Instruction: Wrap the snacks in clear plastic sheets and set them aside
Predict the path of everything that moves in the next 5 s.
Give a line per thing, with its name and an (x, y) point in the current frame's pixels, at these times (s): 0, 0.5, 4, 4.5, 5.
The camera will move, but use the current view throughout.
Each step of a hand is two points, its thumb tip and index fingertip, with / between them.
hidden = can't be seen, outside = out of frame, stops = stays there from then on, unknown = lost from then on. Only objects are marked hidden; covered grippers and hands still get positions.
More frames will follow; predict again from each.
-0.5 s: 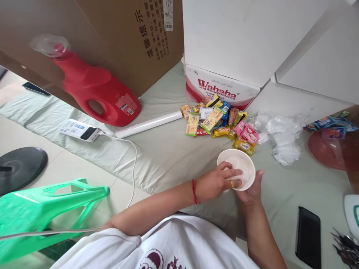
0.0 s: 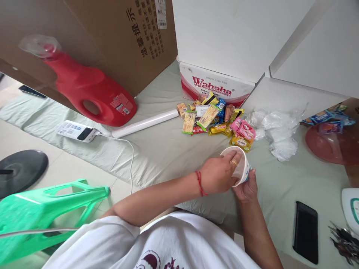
white paper cup: (236, 165) (270, 179) (178, 64) stops
crumpled plastic wad: (236, 163) (264, 143) hidden hidden hidden
left hand: (234, 176)/(239, 162) (263, 150)/(265, 135) (153, 234)/(159, 229) (179, 148)/(184, 150) (190, 148)/(194, 152)
right hand: (252, 168)/(240, 158) (288, 183)/(279, 172) (230, 174)/(227, 171) (238, 157)/(238, 155) (258, 134)/(269, 129)

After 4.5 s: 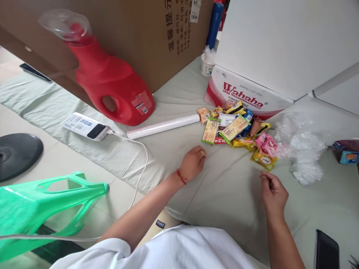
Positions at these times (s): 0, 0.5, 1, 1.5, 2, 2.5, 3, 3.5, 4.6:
clear plastic sheet: hidden (292, 150) (301, 154) (273, 176) (241, 181) (242, 192) (231, 184) (229, 182) (234, 187)
left hand: (200, 159)/(206, 162) (210, 159)/(214, 163) (211, 160)/(215, 164) (233, 178)/(229, 170) (231, 177)/(223, 179) (238, 191)/(235, 191) (219, 171)/(222, 172) (222, 180)/(216, 181) (208, 189)/(208, 181)
right hand: (264, 176)/(261, 172) (285, 154)/(297, 149) (289, 165)/(291, 153) (277, 185)/(276, 185) (257, 189)/(258, 189) (247, 194)/(246, 180) (258, 194)/(257, 191) (227, 199)/(223, 197) (230, 186)/(224, 175)

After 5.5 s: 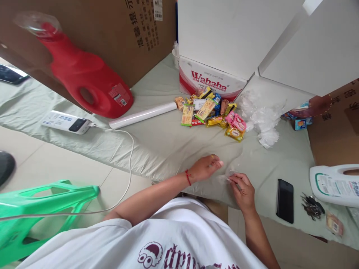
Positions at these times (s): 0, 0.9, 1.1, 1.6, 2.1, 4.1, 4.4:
clear plastic sheet: (231, 173) (219, 162) (220, 156) (220, 160) (219, 155) hidden (215, 166)
left hand: (222, 164)/(220, 164) (207, 153)/(207, 159) (198, 143)/(198, 147) (195, 136)/(195, 139) (195, 143)/(199, 138) unknown
right hand: (232, 181)/(228, 178) (222, 168)/(216, 166) (228, 171)/(224, 169) (236, 203)/(232, 198) (216, 172)/(215, 169) unknown

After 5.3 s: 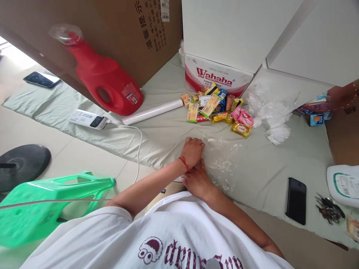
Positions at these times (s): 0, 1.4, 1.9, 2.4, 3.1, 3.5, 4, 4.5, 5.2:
clear plastic sheet: (218, 161) (206, 167) stops
green-edged cracker packets: (203, 108) (195, 109) (186, 109) (205, 152) (205, 157) (207, 155) (206, 156) (207, 156) (210, 158)
left hand: (201, 147)/(202, 149) (196, 147)/(195, 136) (196, 147)/(195, 136) (196, 147)/(195, 136) (194, 146)/(195, 136) (194, 146)/(195, 136) (194, 146)/(195, 136) (194, 146)/(194, 136) (188, 152)/(190, 141)
right hand: (182, 179)/(180, 169) (196, 109)/(198, 111) (188, 114)/(192, 110) (211, 158)/(209, 151) (205, 164)/(204, 151) (209, 160)/(211, 149) (207, 162)/(210, 151) (207, 162)/(210, 150) (214, 183)/(217, 168)

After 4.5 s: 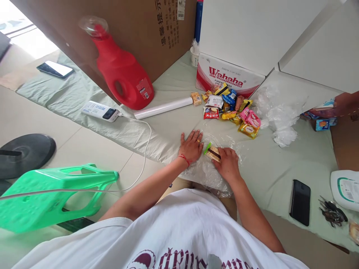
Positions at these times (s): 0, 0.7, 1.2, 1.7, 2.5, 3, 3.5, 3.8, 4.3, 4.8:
clear plastic sheet: (214, 165) (214, 165) (214, 161) (219, 151) (220, 150) (214, 150) (215, 153) (216, 153) (219, 156) (223, 158)
left hand: (203, 143)/(203, 133) (197, 148)/(199, 137) (186, 177)/(198, 161) (195, 143)/(195, 147) (210, 150)/(217, 151) (211, 158)/(217, 155) (191, 124)/(194, 123) (210, 143)/(204, 136) (206, 148)/(203, 148) (213, 163)/(218, 161)
right hand: (215, 159)/(218, 148) (223, 180)/(226, 165) (233, 184)/(228, 182) (243, 160)/(240, 164) (226, 138)/(229, 133) (224, 151)/(222, 154) (217, 165)/(214, 166) (217, 168)/(215, 170) (214, 169)/(209, 161) (247, 149)/(246, 147)

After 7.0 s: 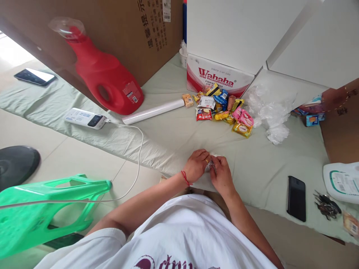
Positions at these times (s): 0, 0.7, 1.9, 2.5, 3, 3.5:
clear plastic sheet: (211, 160) (216, 157) (298, 150) (301, 130) (304, 117) (305, 117)
green-edged cracker packets: (211, 160) (215, 157) (298, 150) (301, 130) (304, 117) (305, 117)
left hand: (209, 161)/(212, 158) (215, 170)/(217, 159) (195, 152)/(195, 147) (171, 160)/(174, 145) (171, 160)/(175, 145) (172, 151)/(170, 153)
right hand: (213, 166)/(209, 155) (229, 164)/(228, 154) (292, 152)/(301, 158) unknown

